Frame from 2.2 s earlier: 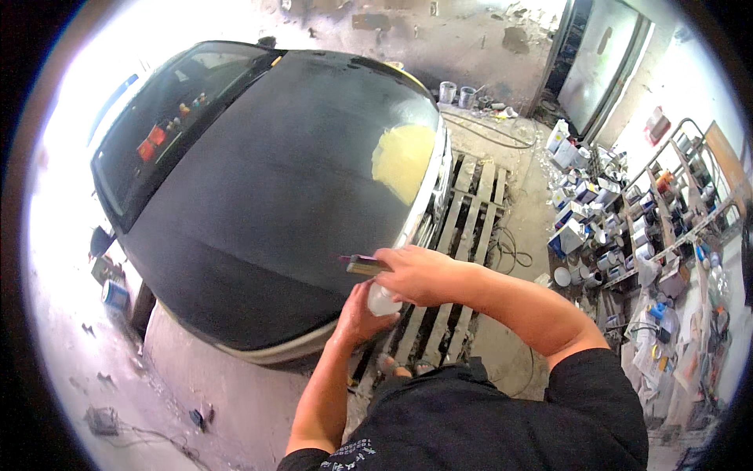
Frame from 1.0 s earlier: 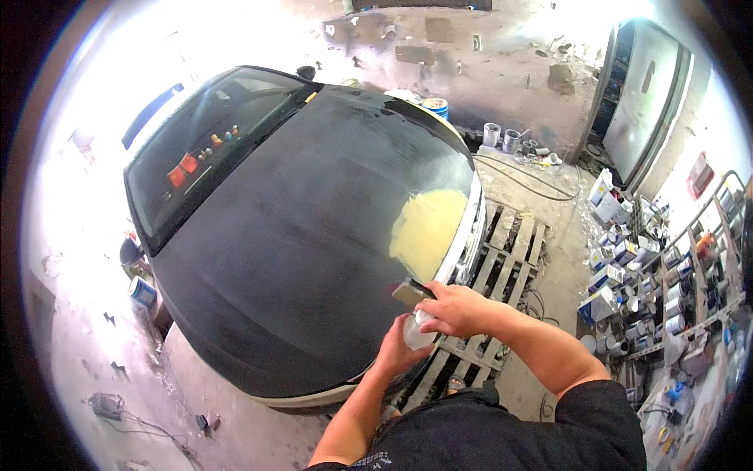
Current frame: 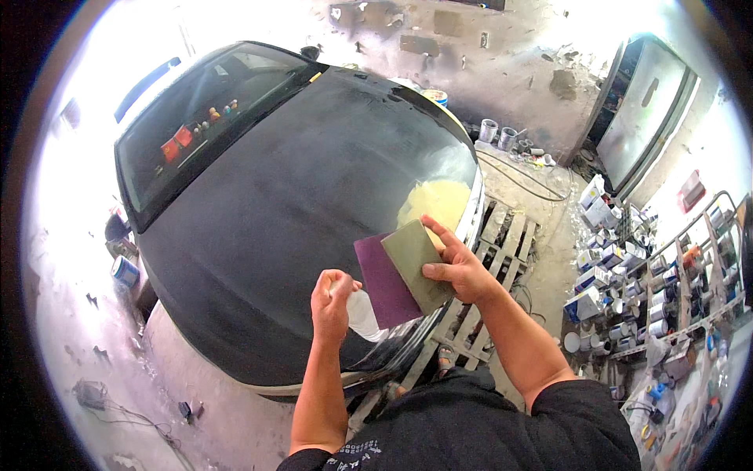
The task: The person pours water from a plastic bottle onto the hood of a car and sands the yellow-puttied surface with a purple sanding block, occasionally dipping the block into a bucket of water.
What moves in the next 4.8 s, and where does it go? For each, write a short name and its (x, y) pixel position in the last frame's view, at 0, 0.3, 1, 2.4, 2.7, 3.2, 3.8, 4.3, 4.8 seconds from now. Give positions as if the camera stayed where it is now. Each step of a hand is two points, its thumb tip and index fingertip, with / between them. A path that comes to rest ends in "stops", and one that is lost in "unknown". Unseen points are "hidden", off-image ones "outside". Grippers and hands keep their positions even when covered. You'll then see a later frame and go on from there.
clear plastic water bottle: (361, 314) (374, 315) (389, 326) hidden hidden hidden hidden hidden (405, 312)
olive and black sanding block: (418, 265) (423, 264) (454, 230) (397, 267) (395, 268) (390, 266) (395, 280) (393, 266) (441, 284)
purple sandpaper sheet: (381, 283) (388, 285) (381, 272) (365, 273) (363, 276) (361, 278) (363, 286) (393, 244) (435, 281)
left hand: (345, 277)/(349, 280) (354, 269)/(372, 265) (364, 271)/(371, 268) (379, 279)/(387, 257) (377, 278)/(384, 263) (390, 281)/(384, 261) (393, 288)/(386, 269) (399, 276)/(402, 287) (400, 274)/(407, 271)
right hand: (425, 272)/(422, 219) (434, 268)/(417, 221) (464, 233)/(446, 222) (398, 308)/(406, 238) (399, 309)/(405, 239) (392, 307)/(399, 240) (407, 273)/(399, 259) (410, 295)/(405, 267) (437, 283)/(431, 270)

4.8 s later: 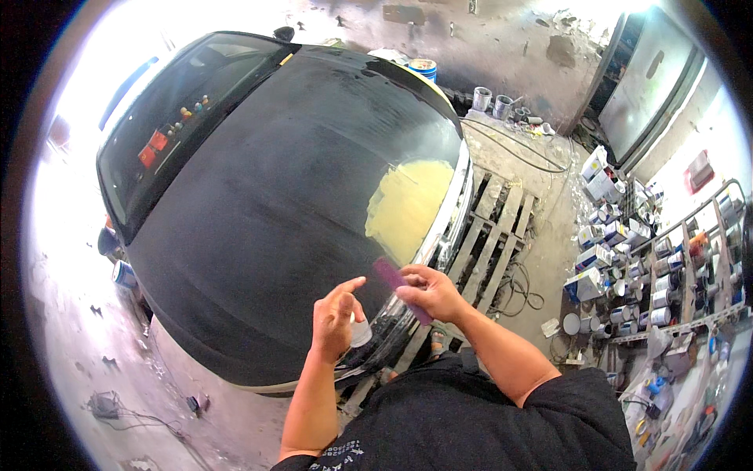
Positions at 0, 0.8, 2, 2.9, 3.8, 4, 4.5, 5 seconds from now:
clear plastic water bottle: (358, 331) (400, 254) (293, 187) (298, 176) (298, 177) (303, 174) (299, 175) (295, 177)
olive and black sanding block: (406, 291) (448, 258) (371, 214) (353, 226) (365, 223) (368, 192) (360, 193) (355, 211)
purple sandpaper sheet: (399, 287) (443, 256) hidden (360, 214) hidden hidden (369, 184) (363, 200)
left hand: (346, 293)/(363, 282) (385, 252)/(373, 236) (302, 184)/(302, 187) (307, 173)/(310, 180) (308, 174)/(306, 179) (311, 170)/(312, 177) (304, 171)/(308, 177) (299, 173)/(304, 178)
right hand: (399, 292)/(397, 273) (444, 252)/(448, 243) (367, 234)/(369, 211) (350, 239)/(349, 214) (361, 242)/(362, 218) (362, 208)/(366, 187) (355, 210)/(358, 187) (353, 230)/(352, 205)

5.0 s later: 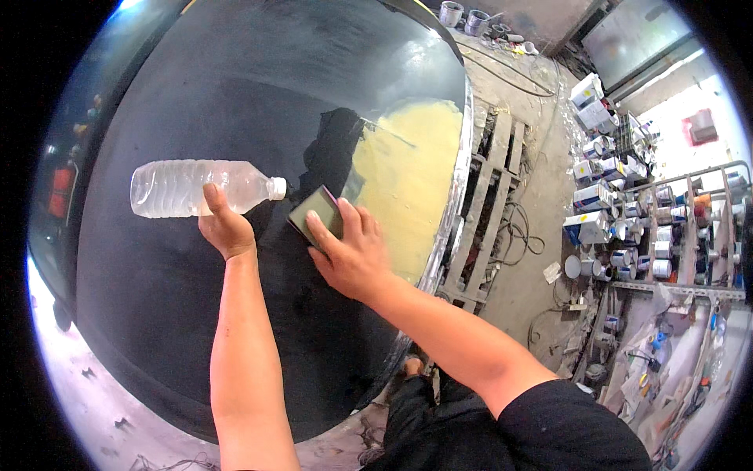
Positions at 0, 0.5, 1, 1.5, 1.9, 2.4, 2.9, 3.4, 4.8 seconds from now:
olive and black sanding block: (319, 219) (342, 255) (376, 271) (345, 249) (335, 245) (323, 201) (327, 159) (330, 125) (327, 108)
purple sandpaper sheet: (328, 197) (350, 234) (379, 250) (346, 227) (341, 224) (330, 181) (335, 140) (337, 108) (331, 89)
left hand: (204, 184)/(221, 178) (205, 184)/(221, 181) (204, 186)/(219, 179) (203, 187)/(219, 180) (206, 188)/(216, 184) (209, 189)/(217, 184) (213, 188)/(217, 184) (214, 187)/(217, 188) (231, 189)/(214, 184)
right hand: (323, 251)/(312, 215) (347, 286)/(336, 256) (380, 298)/(364, 274) (355, 274)/(339, 249) (343, 276)/(328, 246) (326, 233)/(317, 201) (328, 190)/(322, 159) (330, 153)/(323, 120) (330, 136)/(323, 106)

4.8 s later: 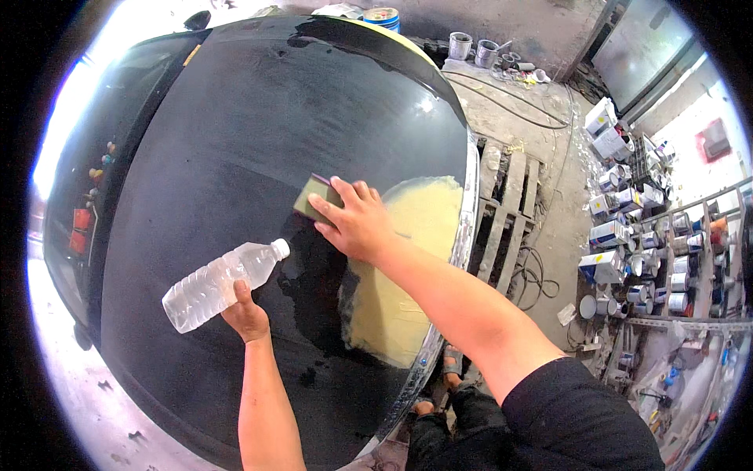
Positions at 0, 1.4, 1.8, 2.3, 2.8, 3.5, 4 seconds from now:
clear plastic water bottle: (222, 285) (220, 294) (224, 288) (220, 292) (220, 288) (217, 282) (200, 288)
olive and black sanding block: (319, 200) (329, 263) (312, 208) (322, 252) (332, 302) (319, 188) (317, 195)
purple sandpaper sheet: (321, 180) (327, 244) (312, 187) (321, 233) (331, 283) (327, 168) (326, 178)
left hand: (238, 279)/(223, 268) (234, 289)/(222, 277) (235, 284)/(226, 272) (235, 286)/(224, 273) (229, 287)/(226, 276) (222, 282)/(225, 270) (203, 289)/(209, 274)
right hand: (324, 228)/(314, 200) (338, 282)/(318, 257) (322, 245)/(309, 219) (333, 281)/(319, 255) (338, 315)/(319, 292) (314, 224)/(309, 196) (315, 228)/(311, 203)

